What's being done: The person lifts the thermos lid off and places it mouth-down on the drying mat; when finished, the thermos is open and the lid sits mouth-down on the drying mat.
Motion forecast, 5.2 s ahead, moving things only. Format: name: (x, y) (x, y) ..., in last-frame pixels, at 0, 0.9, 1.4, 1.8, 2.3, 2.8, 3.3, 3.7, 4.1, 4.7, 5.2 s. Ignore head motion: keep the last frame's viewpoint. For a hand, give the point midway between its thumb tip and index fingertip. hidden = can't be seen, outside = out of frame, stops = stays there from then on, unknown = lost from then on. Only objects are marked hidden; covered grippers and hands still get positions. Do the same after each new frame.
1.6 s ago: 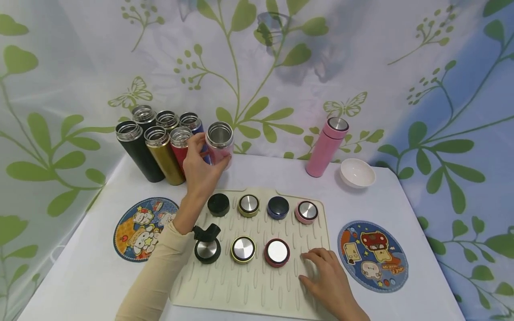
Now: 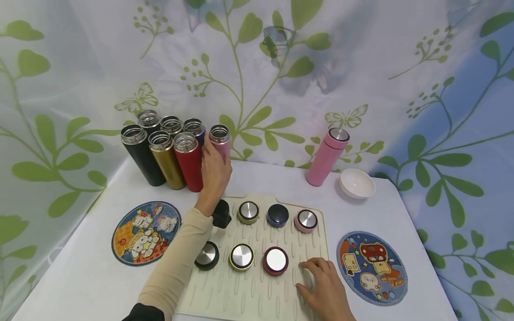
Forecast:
pink thermos body: (324, 162) (324, 162) (324, 162) (324, 162) (324, 162) (328, 161) (325, 165) (319, 167) (309, 159) (281, 163) (245, 215)
pink thermos lid with steel top: (337, 137) (337, 137) (337, 137) (337, 137) (337, 137) (338, 137) (335, 142) (323, 143) (313, 119) (310, 149) (297, 217)
left hand: (221, 144) (220, 151) (232, 160) (266, 156) (309, 152) (333, 153) (334, 152) (326, 152) (319, 136) (300, 160) (283, 218)
right hand: (302, 278) (301, 280) (302, 279) (302, 279) (303, 279) (302, 278) (303, 279) (303, 279) (307, 273) (320, 254) (314, 241)

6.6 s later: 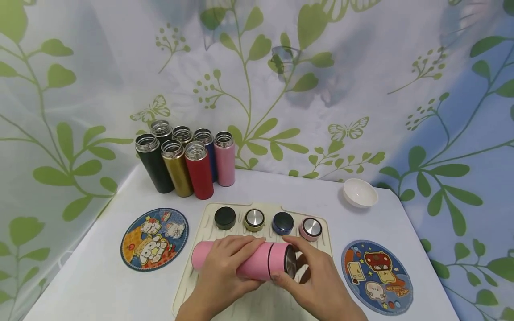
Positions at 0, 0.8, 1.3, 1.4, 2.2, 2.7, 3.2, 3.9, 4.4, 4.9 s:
pink thermos body: (233, 258) (233, 256) (231, 257) (231, 257) (233, 254) (230, 240) (225, 219) (218, 177) (223, 175) (225, 175)
pink thermos lid with steel top: (282, 261) (285, 264) (283, 267) (283, 264) (295, 260) (310, 262) (314, 266) (309, 272) stops
left hand: (268, 262) (270, 261) (267, 261) (267, 260) (265, 256) (251, 241) (237, 216) (225, 178) (229, 172) (229, 169)
right hand: (278, 254) (285, 255) (276, 268) (278, 262) (287, 268) (307, 264) (312, 266) (308, 271) stops

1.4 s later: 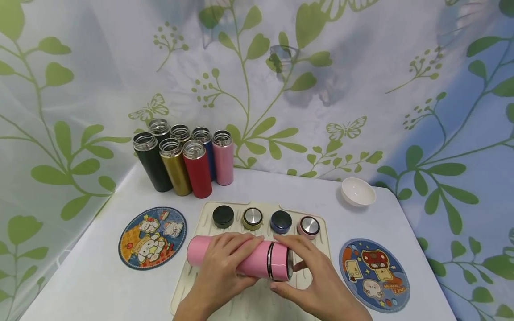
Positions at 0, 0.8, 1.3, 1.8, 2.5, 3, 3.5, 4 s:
pink thermos body: (229, 255) (231, 252) (228, 238) (223, 217) (217, 176) (221, 173) stops
pink thermos lid with steel top: (281, 262) (293, 258) (308, 261) (311, 264) (307, 270) stops
left hand: (265, 259) (263, 254) (249, 239) (235, 215) (224, 176) (227, 171) (227, 168) (224, 166)
right hand: (275, 260) (284, 266) (305, 262) (310, 264) (306, 269) stops

